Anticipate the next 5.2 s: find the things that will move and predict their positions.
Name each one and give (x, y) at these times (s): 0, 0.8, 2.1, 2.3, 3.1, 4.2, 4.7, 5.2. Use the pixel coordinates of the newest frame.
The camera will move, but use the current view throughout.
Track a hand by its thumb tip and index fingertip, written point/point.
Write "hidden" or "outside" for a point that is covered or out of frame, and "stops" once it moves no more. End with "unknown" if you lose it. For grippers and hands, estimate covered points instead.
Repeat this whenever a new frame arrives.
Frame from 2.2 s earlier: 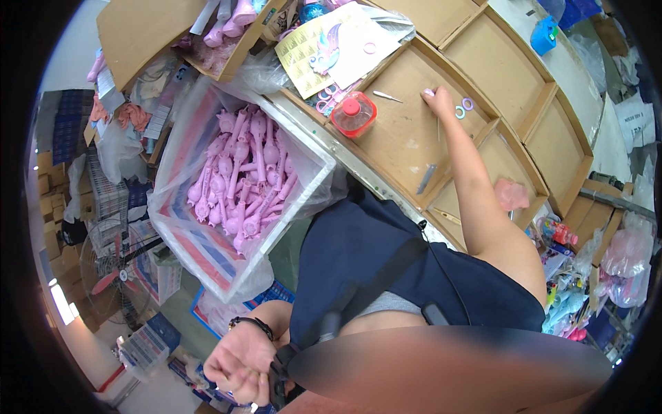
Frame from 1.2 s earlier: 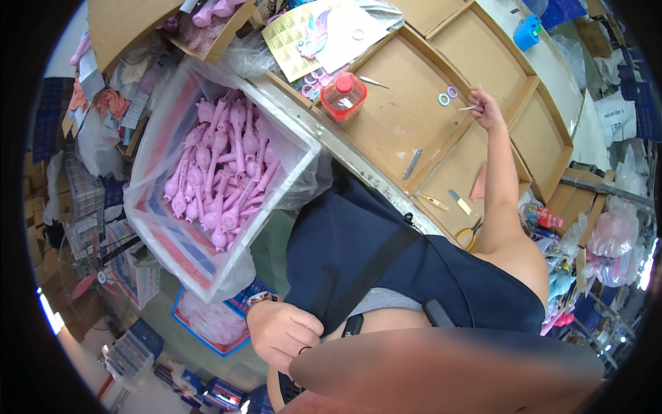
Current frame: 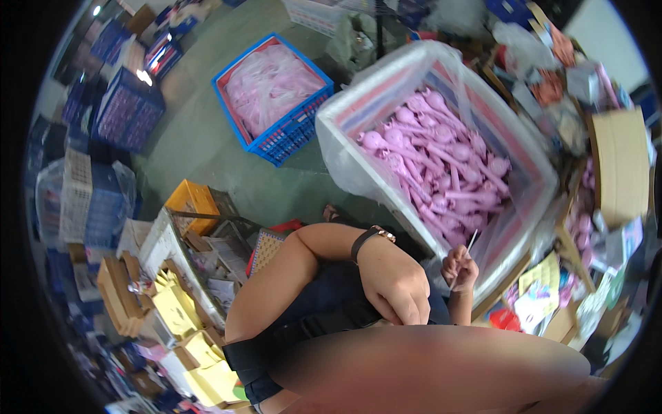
thin white sticks and scraps: (464, 258) (327, 110) hidden hidden hidden hidden hidden hidden
left hand: (389, 330)/(407, 336) (195, 124)/(209, 123) (213, 38)/(220, 38) (209, 39)/(214, 39) (193, 210)/(179, 233) (196, 139)/(184, 135) (253, 146)/(255, 155) (315, 158)/(315, 164)
right hand: (463, 259)/(459, 258) (329, 100)/(324, 100) (355, 42)/(351, 50) (313, 88)/(317, 91) (207, 220)/(216, 231) (183, 185)/(181, 193) (258, 201)/(272, 213) (311, 235)/(306, 252)

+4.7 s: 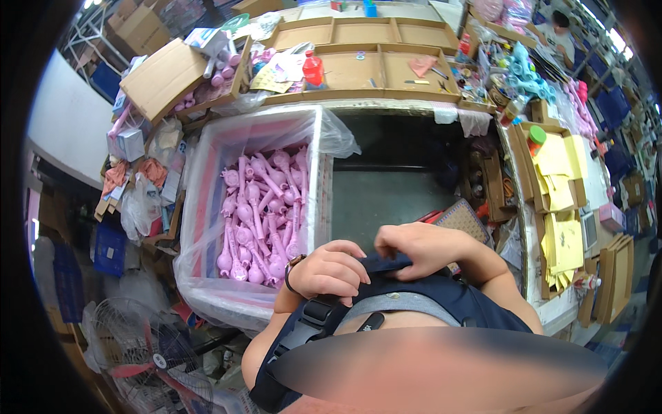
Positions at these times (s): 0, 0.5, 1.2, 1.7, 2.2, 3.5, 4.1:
black and silver marker pen: (439, 72) (439, 72) (439, 72) (439, 72) (439, 72) (430, 63) (412, 72)
left hand: (354, 306)/(357, 293) (316, 255)/(319, 248) (415, 89)/(405, 62) (387, 74)/(401, 78) (349, 72)/(356, 78) (387, 83)/(387, 89) (386, 80)/(385, 85)
right hand: (396, 271)/(389, 251) (385, 229)/(399, 219) (429, 90)/(416, 90) (384, 71)/(381, 63) (437, 94)/(439, 94) (450, 65)/(450, 70) (419, 98)/(421, 97)

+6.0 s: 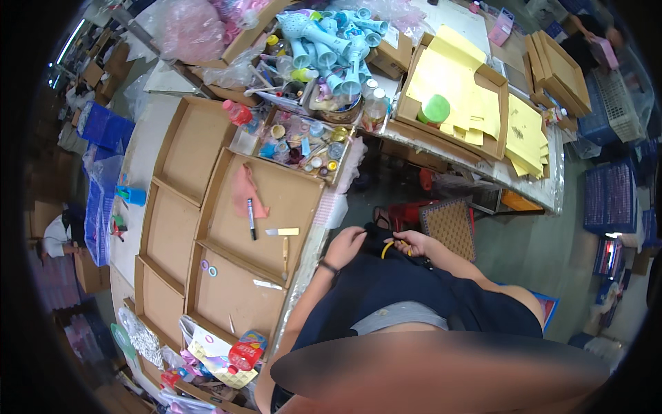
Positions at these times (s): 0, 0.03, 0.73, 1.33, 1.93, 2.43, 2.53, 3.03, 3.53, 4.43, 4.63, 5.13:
yellow-handled pliers: (392, 243) (397, 241) (413, 211) (404, 189) hidden hidden hidden hidden hidden hidden hidden hidden
red stool with woven seat cushion: (447, 228) (447, 228) (447, 228) (447, 228) (447, 228) (447, 228) (447, 228) (447, 228) (441, 241) (408, 235) hidden hidden
left hand: (361, 234)/(360, 229) (371, 228)/(369, 224) (394, 162)/(394, 156) (383, 156)/(386, 152) (376, 152)/(379, 147) (376, 156)/(379, 151) (377, 157)/(379, 151) (382, 165)/(383, 158) (395, 200)/(394, 194) (360, 265)/(358, 266) (349, 271)/(345, 273) (327, 308)/(326, 310)
right hand: (393, 233)/(386, 241) (397, 231)/(390, 239) (415, 212)/(411, 211) (403, 185)/(398, 186) (408, 154)/(404, 151) (385, 147)/(382, 146) (383, 146)/(380, 145) (424, 186)/(426, 184) (460, 234)/(471, 235) (449, 235)/(461, 234) (440, 201)/(451, 192) (368, 192)/(371, 171)

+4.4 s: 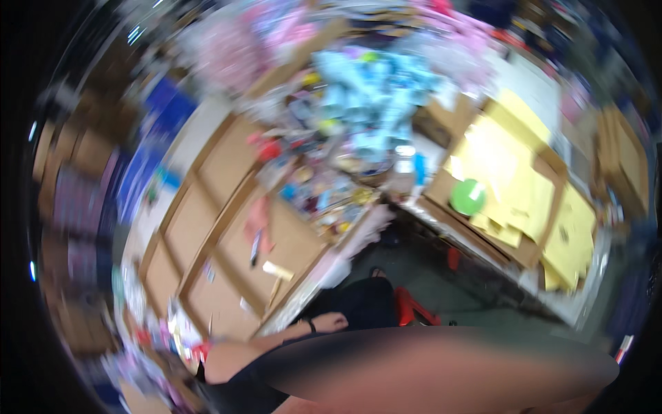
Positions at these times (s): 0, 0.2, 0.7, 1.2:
left hand: (346, 325)/(345, 324) (334, 326)/(333, 325) (306, 346)/(306, 346) (298, 336)/(301, 336)
right hand: (453, 324)/(467, 326) (455, 289)/(471, 282) (377, 262)/(388, 240) (344, 270)/(349, 249)

